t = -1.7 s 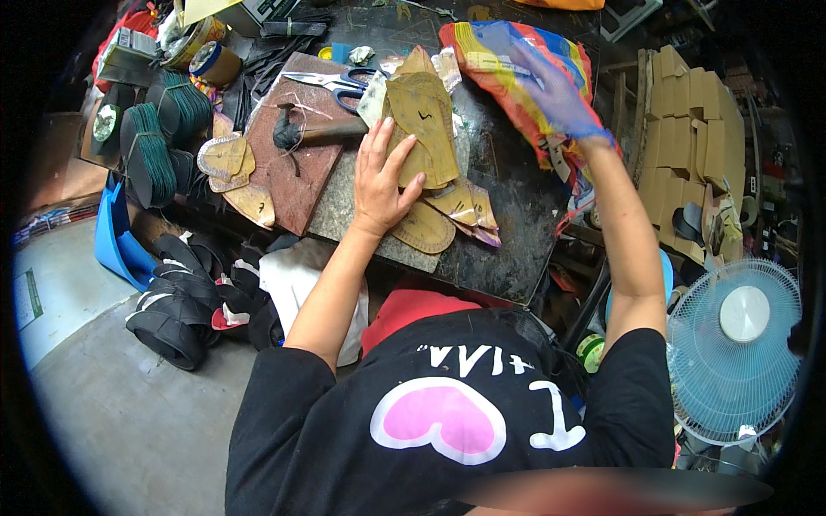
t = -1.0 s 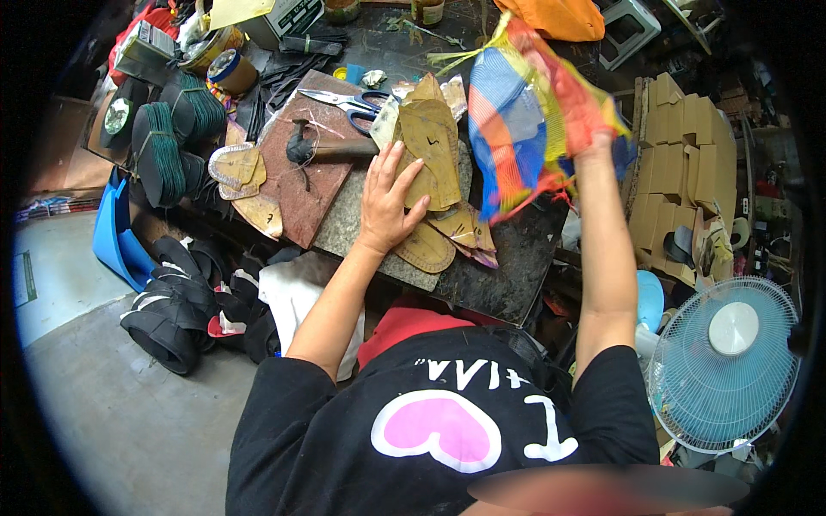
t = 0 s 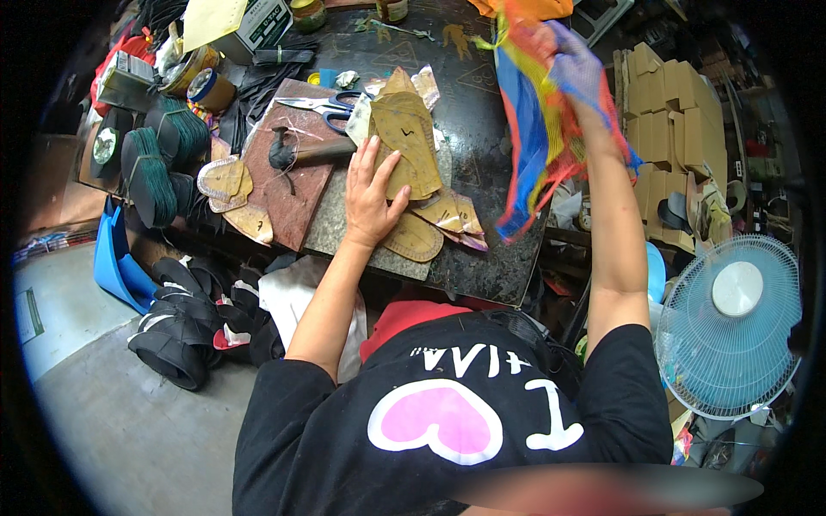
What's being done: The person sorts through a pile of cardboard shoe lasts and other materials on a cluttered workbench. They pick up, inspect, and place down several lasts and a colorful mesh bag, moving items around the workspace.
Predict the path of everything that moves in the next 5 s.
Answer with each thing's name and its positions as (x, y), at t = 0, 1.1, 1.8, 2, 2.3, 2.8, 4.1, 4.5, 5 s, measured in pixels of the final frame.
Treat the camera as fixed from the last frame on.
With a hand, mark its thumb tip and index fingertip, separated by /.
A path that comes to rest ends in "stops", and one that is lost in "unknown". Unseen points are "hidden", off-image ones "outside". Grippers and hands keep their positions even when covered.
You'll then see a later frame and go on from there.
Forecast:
colorful striped mesh bag: (549, 114) (506, 135) (502, 118) (505, 121) (517, 132) (506, 134) (504, 134) (506, 135) (511, 139)
right hand: (554, 61)/(542, 31) (491, 123)/(499, 92) (473, 99)/(459, 80) (486, 104)/(471, 83) (507, 121)/(499, 96) (503, 140)/(494, 112) (505, 142)/(508, 120) (526, 146)/(525, 118) (538, 151)/(554, 126)

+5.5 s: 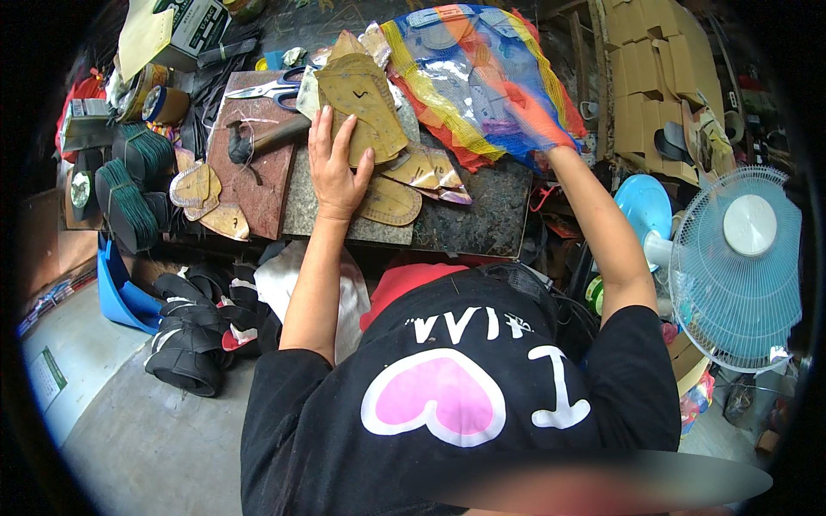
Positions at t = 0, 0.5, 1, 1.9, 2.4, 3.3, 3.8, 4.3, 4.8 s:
colorful striped mesh bag: (483, 81) (472, 82) (470, 84) (467, 75) (471, 68) (474, 73) (461, 75) stops
right hand: (495, 98)/(492, 85) (477, 96)/(465, 74) (495, 87)/(473, 67) (460, 60)/(448, 48) (491, 79)/(480, 63) (509, 82)/(519, 50) (468, 89)/(470, 74) (478, 70)/(464, 63) (472, 84)/(490, 42)

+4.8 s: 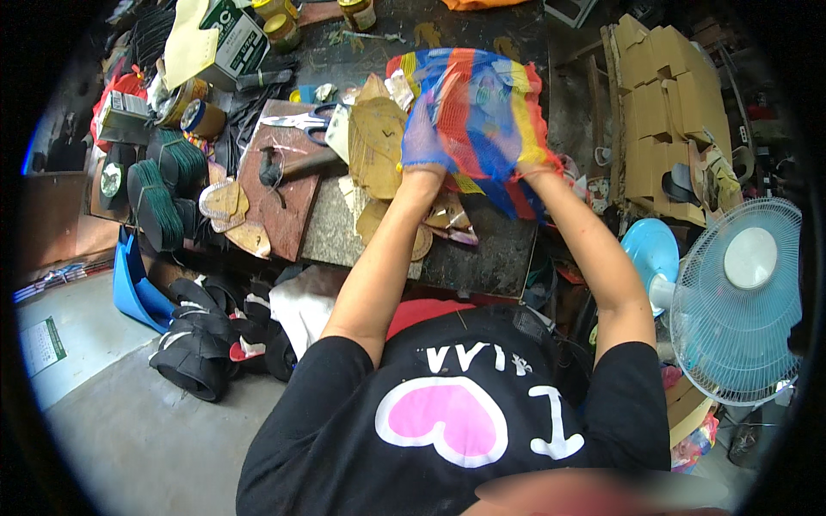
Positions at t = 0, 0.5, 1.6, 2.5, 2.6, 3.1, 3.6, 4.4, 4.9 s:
colorful striped mesh bag: (475, 119) (476, 118) (488, 103) (487, 79) (487, 94) (483, 113) stops
left hand: (452, 121)/(431, 91) (456, 130)/(450, 102) (490, 109)/(480, 79) (456, 64)/(450, 53) (469, 81)/(463, 61) (496, 202)/(517, 168) (488, 155)/(494, 134) (487, 162)/(489, 152) (496, 170)/(500, 158)
right hand: (487, 130)/(505, 90) (506, 125)/(504, 117) (495, 75)/(496, 70) (539, 135)/(526, 127) (535, 150)/(524, 139) (519, 182)/(525, 180) (514, 164)/(517, 155) (491, 121)/(491, 92) (456, 88)/(450, 63)

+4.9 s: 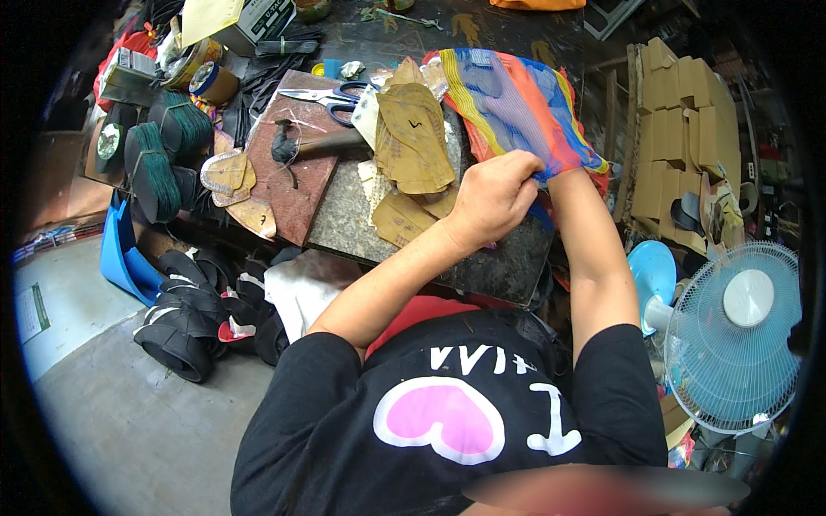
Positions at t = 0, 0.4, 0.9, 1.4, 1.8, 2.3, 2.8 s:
right hand: (490, 85)/(488, 59) (517, 86)/(508, 67) (500, 83)/(495, 53) (508, 93)/(505, 77) (484, 90)/(475, 66) (498, 110)/(486, 90) (495, 110)/(483, 93)

